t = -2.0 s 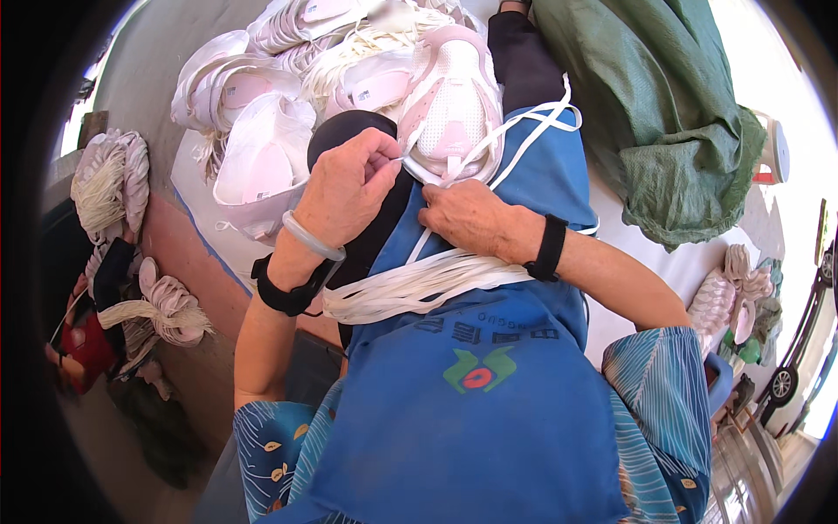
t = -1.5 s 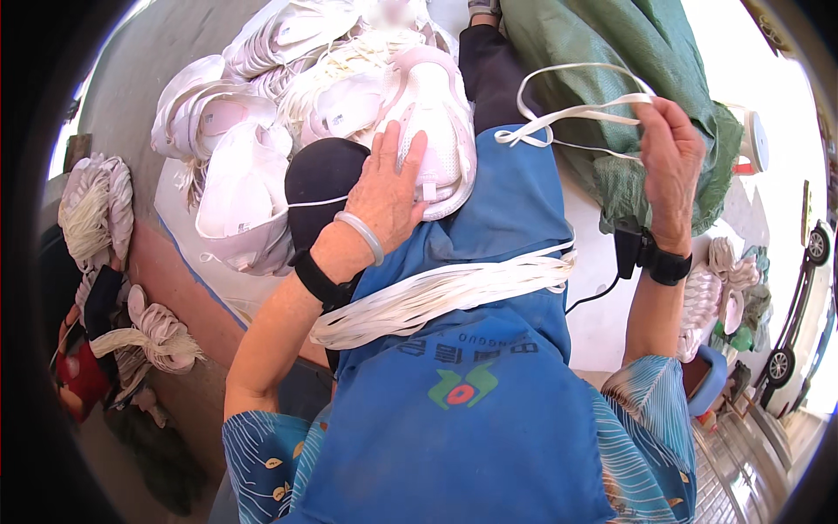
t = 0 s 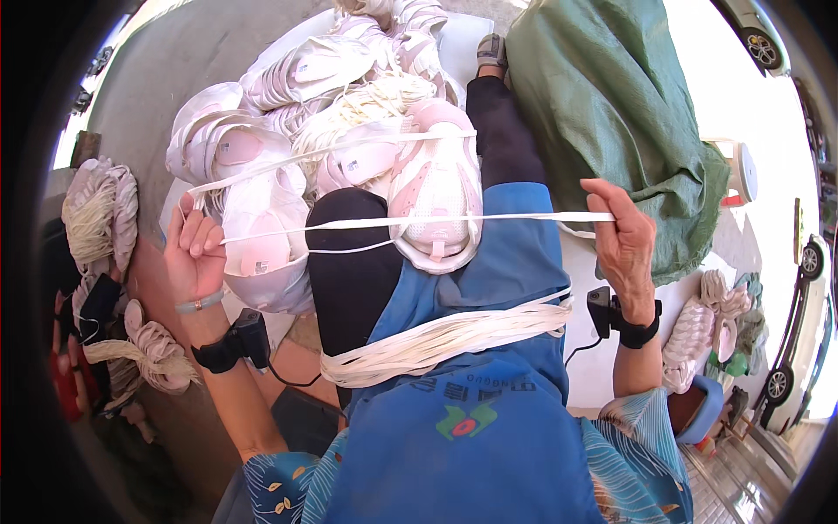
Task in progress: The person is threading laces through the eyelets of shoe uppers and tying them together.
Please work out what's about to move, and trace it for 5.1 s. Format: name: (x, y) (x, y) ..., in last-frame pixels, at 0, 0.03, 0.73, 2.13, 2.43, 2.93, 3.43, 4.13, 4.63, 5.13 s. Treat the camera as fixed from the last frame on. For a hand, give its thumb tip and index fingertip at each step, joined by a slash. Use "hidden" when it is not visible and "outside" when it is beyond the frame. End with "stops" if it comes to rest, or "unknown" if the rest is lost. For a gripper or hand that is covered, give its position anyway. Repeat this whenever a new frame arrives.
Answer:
white flat shoelace: (426, 219) (423, 211) (445, 262) (451, 263) (452, 265) (451, 263) (448, 262) (454, 265) (451, 266) (444, 262)
left hand: (180, 207)/(191, 196) (175, 211)/(185, 202) (358, 224)/(374, 229) (370, 203)/(361, 176) (380, 201)/(373, 183) (363, 193)/(362, 184) (343, 214)/(349, 207) (426, 183)/(414, 164) (431, 176)/(426, 162) (436, 167)/(429, 160)
right hand: (585, 212)/(580, 189) (613, 197)/(609, 178) (534, 304)/(518, 284) (522, 210)/(513, 192) (521, 207)/(521, 203) (485, 157)/(480, 154) (468, 169)/(468, 168) (460, 171)/(465, 169) (462, 171)/(464, 169) (456, 166)/(457, 164)

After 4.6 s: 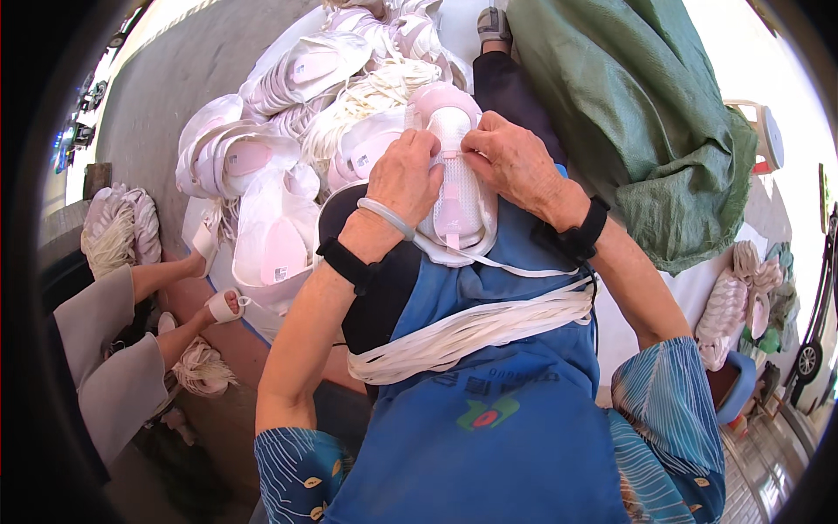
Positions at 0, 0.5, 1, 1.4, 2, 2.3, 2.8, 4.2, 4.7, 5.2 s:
white flat shoelace: (469, 257) (461, 253) (478, 259) (472, 251) (465, 249) (475, 256) (469, 258) (496, 257) (494, 238) (502, 256)
left hand: (438, 163)/(432, 150) (443, 153)/(435, 147) (453, 156)/(451, 147) (442, 150)/(439, 141) (432, 162)/(426, 143) (437, 165)/(432, 148) (442, 152)/(437, 148) (461, 150)/(457, 142) (456, 138)/(453, 125) (467, 148)/(463, 139)
right hand: (470, 156)/(473, 152) (463, 151)/(465, 148) (473, 158)/(471, 156) (463, 148)/(459, 146) (457, 145)/(456, 140) (464, 155)/(461, 152) (467, 150)/(466, 146) (480, 151)/(481, 149) (472, 136)/(473, 135) (488, 151)/(486, 147)

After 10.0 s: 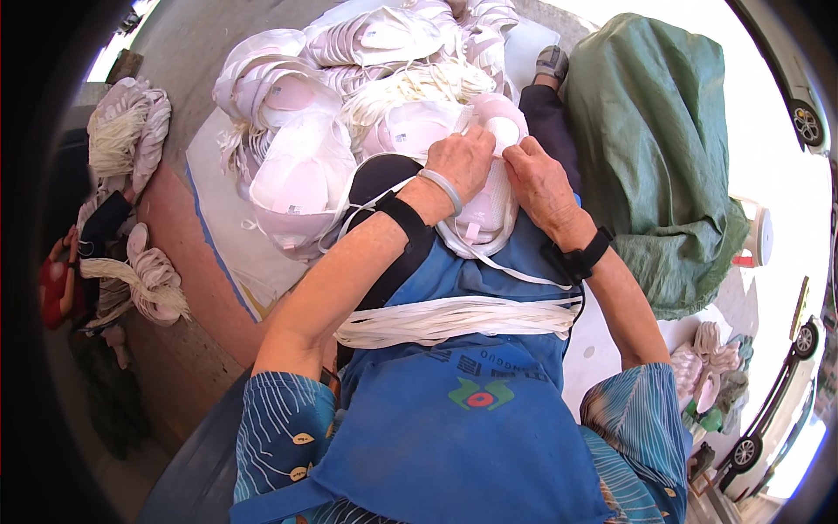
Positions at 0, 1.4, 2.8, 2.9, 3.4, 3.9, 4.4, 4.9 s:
left hand: (488, 154)/(482, 149) (491, 156)/(488, 147) (489, 176)/(480, 163) (482, 177)/(471, 159) (480, 180)/(472, 162) (486, 168)/(481, 157) stops

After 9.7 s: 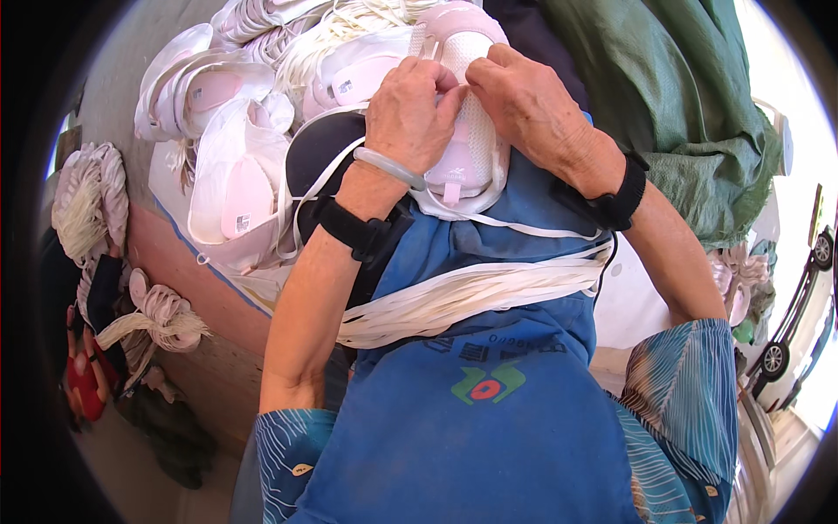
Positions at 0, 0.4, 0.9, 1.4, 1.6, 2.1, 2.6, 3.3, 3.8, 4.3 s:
white flat shoelace: (471, 217) (472, 218) (473, 219) (474, 217) (475, 218) (478, 216) (476, 218) (494, 228) (547, 185) (479, 226)
left hand: (458, 89)/(444, 81) (450, 92)/(440, 80) (448, 93)/(438, 81) (451, 94)/(439, 82) (457, 100)/(443, 87) (447, 93)/(438, 81) (446, 93)/(437, 77) (446, 84)/(442, 76) (431, 78)/(427, 73) (396, 97)/(393, 97)
right hand: (481, 95)/(480, 83) (487, 89)/(477, 70) (482, 88)/(469, 72) (489, 90)/(494, 86) (479, 85)/(486, 86) (476, 84)/(484, 83) (479, 89)/(487, 88) (505, 88)/(510, 80) (627, 77)/(619, 63) (425, 109)/(407, 89)

